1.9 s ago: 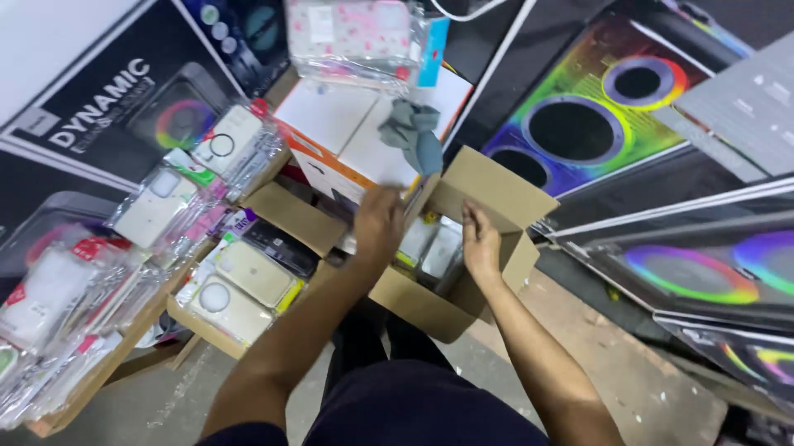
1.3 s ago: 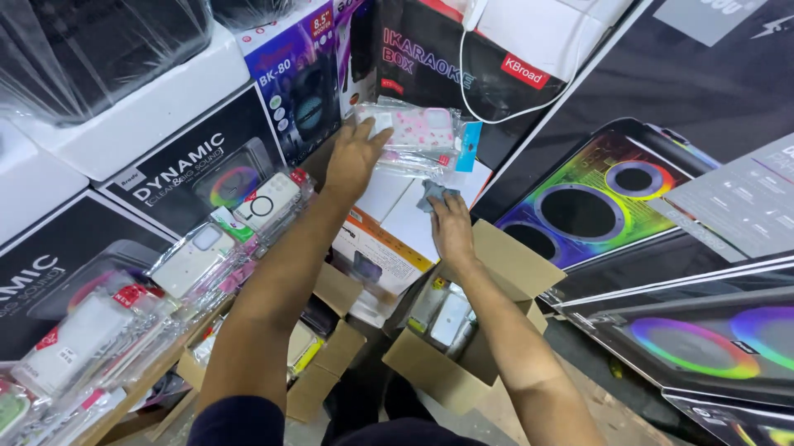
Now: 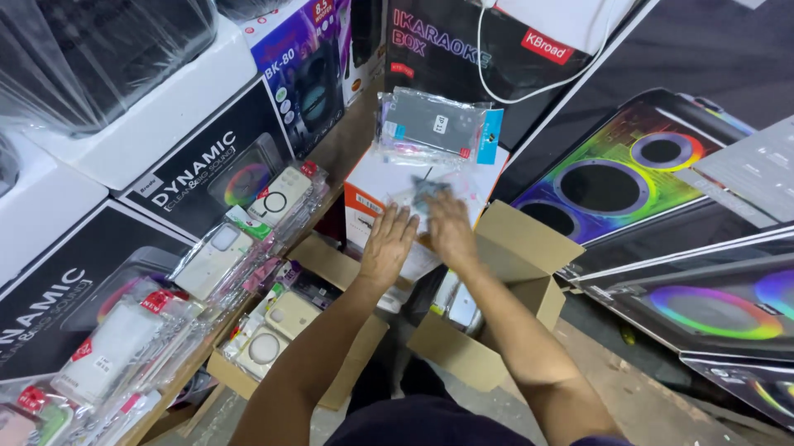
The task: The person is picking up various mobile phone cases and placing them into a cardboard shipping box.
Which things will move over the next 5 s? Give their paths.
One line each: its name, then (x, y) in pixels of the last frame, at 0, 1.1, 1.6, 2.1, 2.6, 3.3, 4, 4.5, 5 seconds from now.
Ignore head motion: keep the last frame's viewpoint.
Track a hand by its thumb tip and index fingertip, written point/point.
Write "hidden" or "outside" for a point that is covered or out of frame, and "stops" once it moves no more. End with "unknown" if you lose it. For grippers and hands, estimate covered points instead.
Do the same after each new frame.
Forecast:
gray-blue cleaning cloth: (428, 195) (464, 187) (465, 197) (483, 192) (483, 192) (483, 192) (461, 190) (546, 195) (467, 189)
pink floral clear phone case: (434, 198) (426, 226) (427, 220) (461, 224) (530, 286) (502, 287) hidden hidden hidden
dark gray phone case in blue-topped packet: (437, 123) (437, 123) (437, 123) (437, 123) (437, 123) (437, 123) (441, 128) (447, 200) (435, 214)
left hand: (410, 233)/(417, 220) (403, 225)/(398, 213) (399, 226)/(393, 212) (453, 260)/(459, 247) (511, 296)/(499, 276) (494, 315)/(489, 296) (415, 153)/(426, 128) (434, 221)/(437, 202) (416, 244)/(422, 226)
right hand: (433, 219)/(423, 197) (461, 208)/(459, 201) (472, 224)/(465, 204) (503, 213)/(472, 224) (539, 288)/(535, 288) (537, 318)/(547, 299) (456, 211)/(455, 192) (532, 212)/(541, 200) (458, 202)/(460, 182)

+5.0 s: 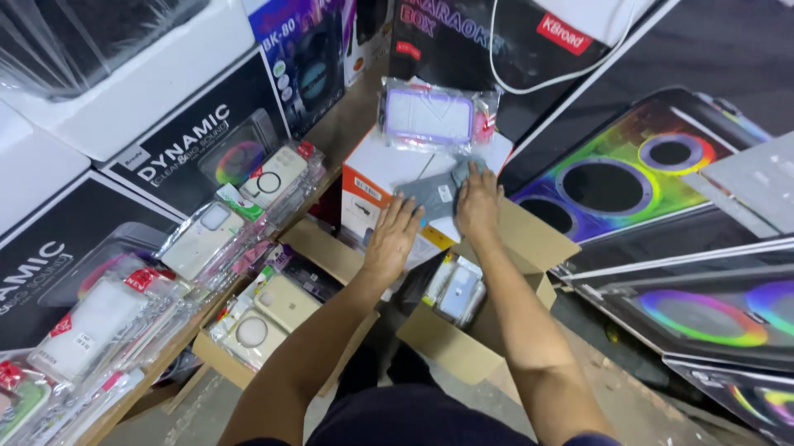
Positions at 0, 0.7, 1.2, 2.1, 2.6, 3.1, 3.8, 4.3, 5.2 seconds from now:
gray-blue cleaning cloth: (470, 170) (437, 198) (531, 177) (454, 202) (460, 188) (485, 189) (485, 189) (485, 189) (437, 190)
dark gray phone case in blue-topped packet: (437, 193) (446, 187) (454, 191) (436, 203) (402, 224) (531, 252) (494, 280) (464, 295) (464, 295)
purple phone case: (431, 116) (431, 116) (431, 116) (431, 116) (431, 116) (431, 116) (431, 116) (431, 116) (444, 194)
left hand: (415, 224)/(422, 205) (417, 216)/(423, 201) (417, 196)/(418, 180) (401, 199)/(398, 189) (382, 230)/(379, 211) (549, 315)/(548, 283) (469, 296)/(471, 276) (428, 172)/(438, 148) (423, 225)/(428, 211)
right hand: (460, 183)/(463, 161) (444, 224)/(437, 202) (517, 195)/(519, 178) (456, 226)/(447, 203) (466, 200)/(460, 189) (542, 264)/(537, 257) (508, 308)/(510, 301) (497, 224)/(494, 204) (453, 203)/(444, 196)

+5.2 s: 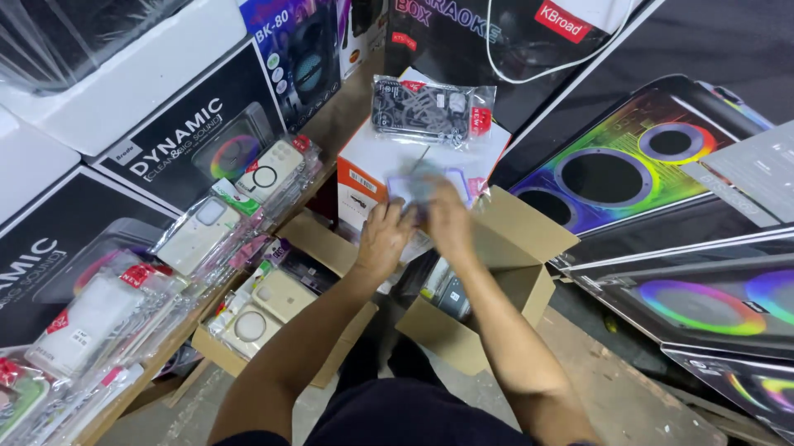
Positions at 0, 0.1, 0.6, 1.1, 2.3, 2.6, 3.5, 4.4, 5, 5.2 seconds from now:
gray-blue cleaning cloth: (422, 186) (397, 189) (420, 190) (516, 180) (450, 171) (452, 172) (461, 173) (442, 183) stops
purple phone case: (431, 190) (435, 191) (427, 196) (442, 191) (417, 204) (417, 204) (431, 204) (485, 213) (505, 281) (508, 288)
black patterned phone case: (424, 110) (424, 110) (424, 110) (424, 110) (435, 94) (446, 84) (442, 109) stops
left hand: (410, 222)/(415, 208) (406, 221)/(409, 213) (404, 220)/(408, 214) (407, 213)/(415, 195) (399, 134)/(419, 97) (419, 127)/(425, 73) (409, 228)/(428, 214) (492, 272)/(493, 227) (484, 291)/(485, 271) (484, 299)/(483, 276)
right hand: (440, 199)/(430, 192) (412, 207)/(397, 187) (428, 217)/(417, 190) (517, 199)/(514, 181) (450, 195)/(447, 169) (451, 196)/(449, 169) (461, 194)/(454, 172) (498, 217)/(494, 200) (515, 287)/(517, 278) (515, 293)/(524, 284)

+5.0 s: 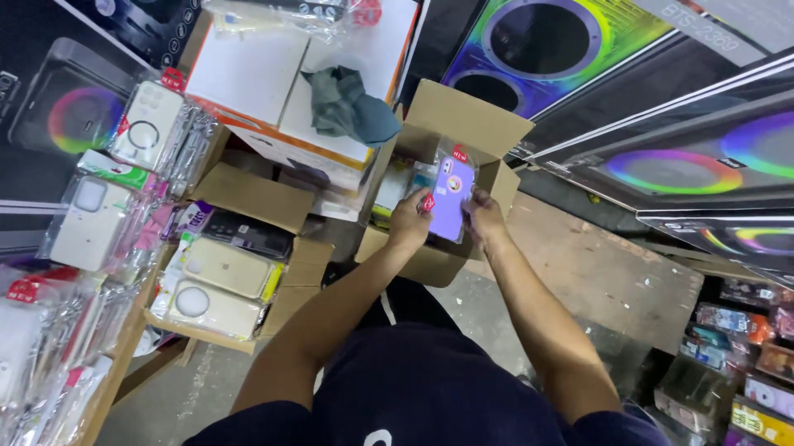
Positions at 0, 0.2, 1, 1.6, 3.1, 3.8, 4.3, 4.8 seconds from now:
gray-blue cleaning cloth: (347, 105) (347, 105) (332, 102) (355, 106) (411, 96) (328, 98) (327, 113) (346, 101)
purple phone case: (452, 196) (459, 201) (413, 227) stops
black patterned phone case: (292, 7) (292, 7) outside outside (313, 123) (307, 155) (190, 145) (437, 177)
left hand: (431, 213)/(429, 190) (434, 220)/(430, 195) (266, 24)/outside (273, 13)/outside (290, 152)/(288, 127) (279, 152)/(276, 137) (192, 196)/(186, 179) (446, 225)/(433, 185)
right hand: (462, 200)/(465, 189) (468, 205)/(477, 193) (335, 126)/(327, 88) (362, 121)/(346, 103) (417, 110)/(407, 88) (337, 129)/(317, 99) (331, 115)/(320, 105) (456, 175)/(453, 161)

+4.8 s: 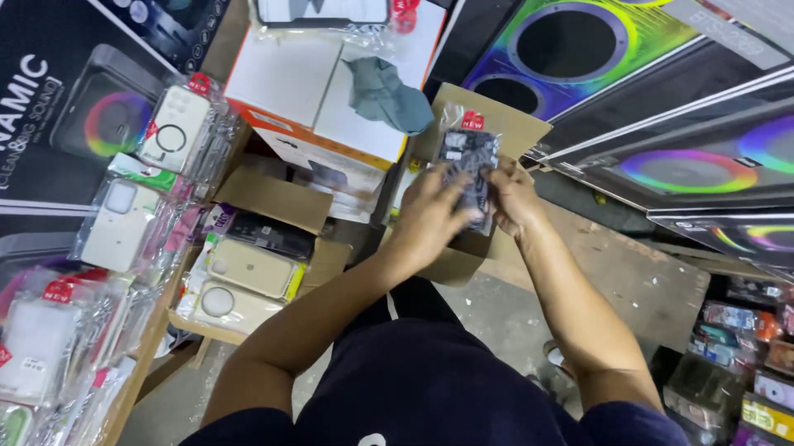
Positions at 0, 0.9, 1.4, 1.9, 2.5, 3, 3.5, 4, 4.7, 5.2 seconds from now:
gray-blue cleaning cloth: (387, 95) (387, 95) (367, 83) (410, 139) (375, 82) (421, 87) (371, 122) (370, 74) (388, 94) (388, 94)
black patterned phone case: (466, 171) (435, 201) (412, 217) (412, 217) (412, 217) (412, 217) (412, 217) (412, 217) hidden hidden
black-rimmed clear phone case: (323, 9) (323, 9) outside (346, 88) (345, 119) (356, 115) (360, 127) (351, 131) (425, 144) (445, 202)
left hand: (476, 217)/(464, 178) (407, 188)/(417, 176) (299, 39)/(318, 14) (324, 122)/(333, 98) (332, 155)/(339, 136) (336, 146)/(344, 129) (329, 143)/(324, 123) (320, 144)/(315, 125) (448, 200)/(447, 190) (424, 219)/(420, 203)
right hand: (482, 171)/(478, 157) (465, 190)/(463, 169) (370, 114)/(361, 93) (423, 138)/(413, 115) (375, 120)/(369, 84) (431, 117)/(422, 90) (387, 139)/(376, 115) (392, 101)/(372, 79) (464, 151)/(444, 152) (462, 202)/(467, 197)

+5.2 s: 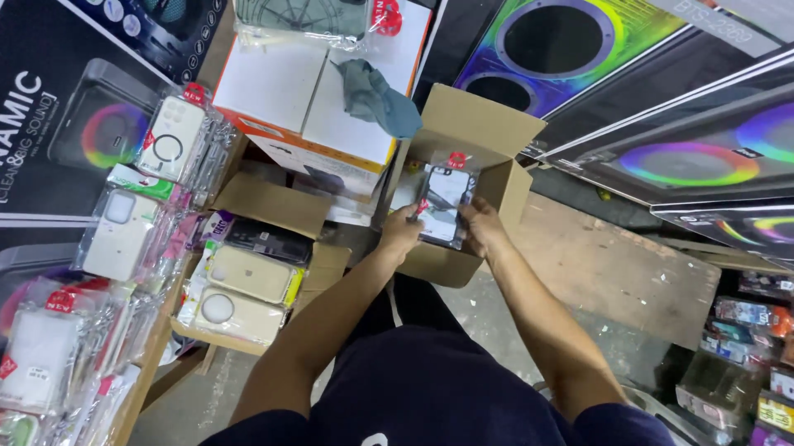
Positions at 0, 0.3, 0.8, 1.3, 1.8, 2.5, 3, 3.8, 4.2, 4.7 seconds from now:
gray-blue cleaning cloth: (376, 98) (376, 98) (376, 98) (358, 98) (280, 125) (382, 86) (460, 70) (371, 87) (365, 83) (365, 83)
black-rimmed clear phone case: (443, 203) (433, 202) (399, 211) (399, 211) (399, 211) (399, 211) (399, 211) (399, 211) hidden hidden
green patterned phone case: (304, 14) (304, 14) (304, 14) (314, 16) (340, 117) (323, 129) (338, 128) (296, 157) (372, 136) (441, 203)
left hand: (421, 222)/(418, 206) (406, 229)/(403, 212) (315, 130)/(326, 118) (290, 42)/(303, 18) (332, 180)/(322, 161) (316, 165)/(321, 147) (315, 156)/(314, 118) (274, 168)/(266, 147) (390, 197)/(399, 186) (421, 224)/(417, 208)
right hand: (460, 204)/(465, 198) (446, 211)/(462, 198) (438, 157)/(431, 133) (372, 117)/(359, 99) (310, 141)/(284, 122) (394, 116)/(379, 88) (464, 103)/(463, 67) (388, 107)/(370, 88) (424, 132)/(406, 117) (460, 200)/(462, 194)

